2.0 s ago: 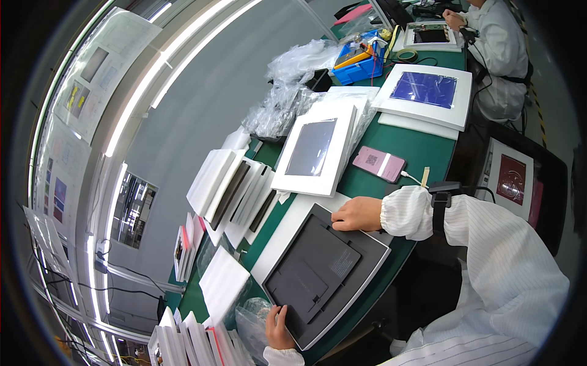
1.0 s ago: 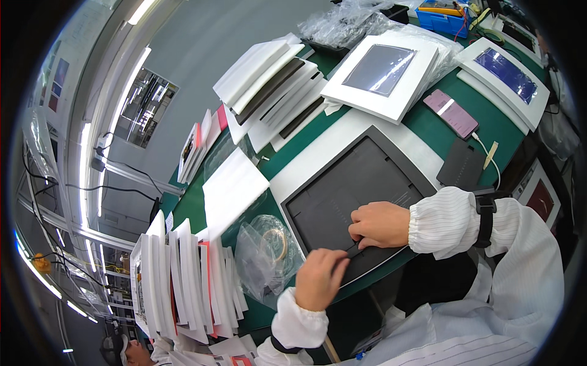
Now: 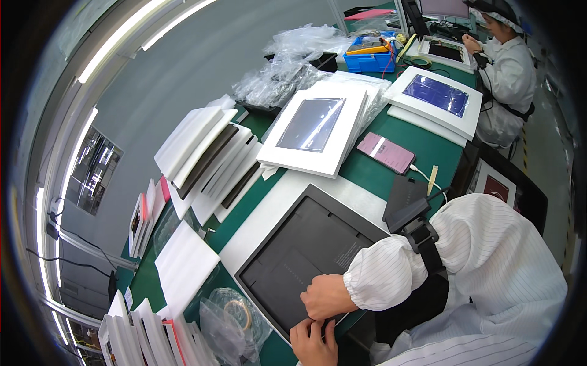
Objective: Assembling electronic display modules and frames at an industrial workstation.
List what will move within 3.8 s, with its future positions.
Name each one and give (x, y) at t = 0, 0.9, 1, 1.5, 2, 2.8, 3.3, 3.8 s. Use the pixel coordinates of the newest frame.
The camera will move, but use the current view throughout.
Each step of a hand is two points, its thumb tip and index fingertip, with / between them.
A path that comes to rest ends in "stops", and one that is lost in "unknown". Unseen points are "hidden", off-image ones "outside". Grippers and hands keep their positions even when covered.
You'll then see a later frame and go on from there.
left hand: (334, 323)/(321, 319) (336, 318)/(327, 316) (337, 317)/(327, 315) (341, 316)/(330, 313) (343, 317)/(332, 314) (332, 323)/(318, 313) (317, 306)/(298, 281) (318, 306)/(306, 286)
right hand: (331, 307)/(329, 302) (340, 300)/(337, 296) (343, 296)/(338, 292) (337, 291)/(339, 284) (348, 293)/(342, 290) (344, 283)/(322, 270) (342, 281)/(320, 269) (325, 291)/(298, 268)

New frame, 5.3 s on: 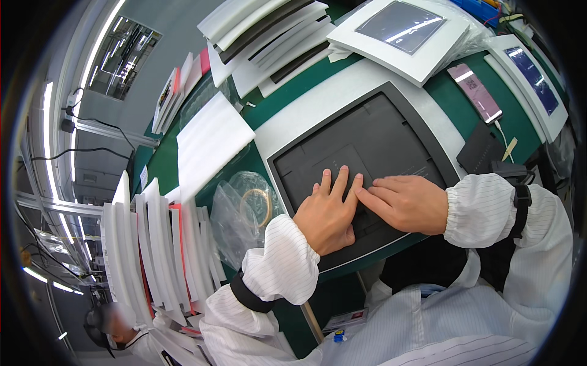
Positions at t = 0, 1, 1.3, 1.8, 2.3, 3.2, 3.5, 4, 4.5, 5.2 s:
left hand: (343, 226)/(358, 177) (355, 220)/(377, 178) (339, 208)/(358, 174) (330, 173)/(305, 135) (351, 224)/(332, 148) (349, 227)/(332, 151) (345, 224)/(332, 152) (341, 226)/(333, 154) (331, 219)/(329, 153) (338, 225)/(334, 152)
right hand: (392, 209)/(368, 189) (399, 225)/(398, 216) (397, 226)/(396, 214) (378, 223)/(375, 219) (378, 204)/(350, 149) (372, 226)/(372, 218) (361, 230)/(365, 223) (363, 230)/(361, 223) (351, 224)/(351, 219) (356, 227)/(355, 223)

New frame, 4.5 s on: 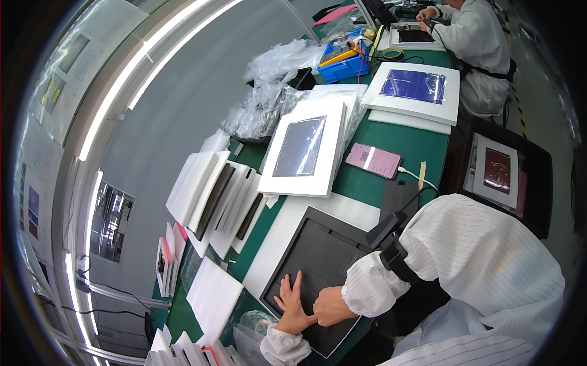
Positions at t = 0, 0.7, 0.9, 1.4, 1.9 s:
right hand: (336, 313)/(335, 309) (341, 313)/(339, 311) (342, 314)/(342, 308) (344, 305)/(342, 298) (341, 307)/(340, 299)

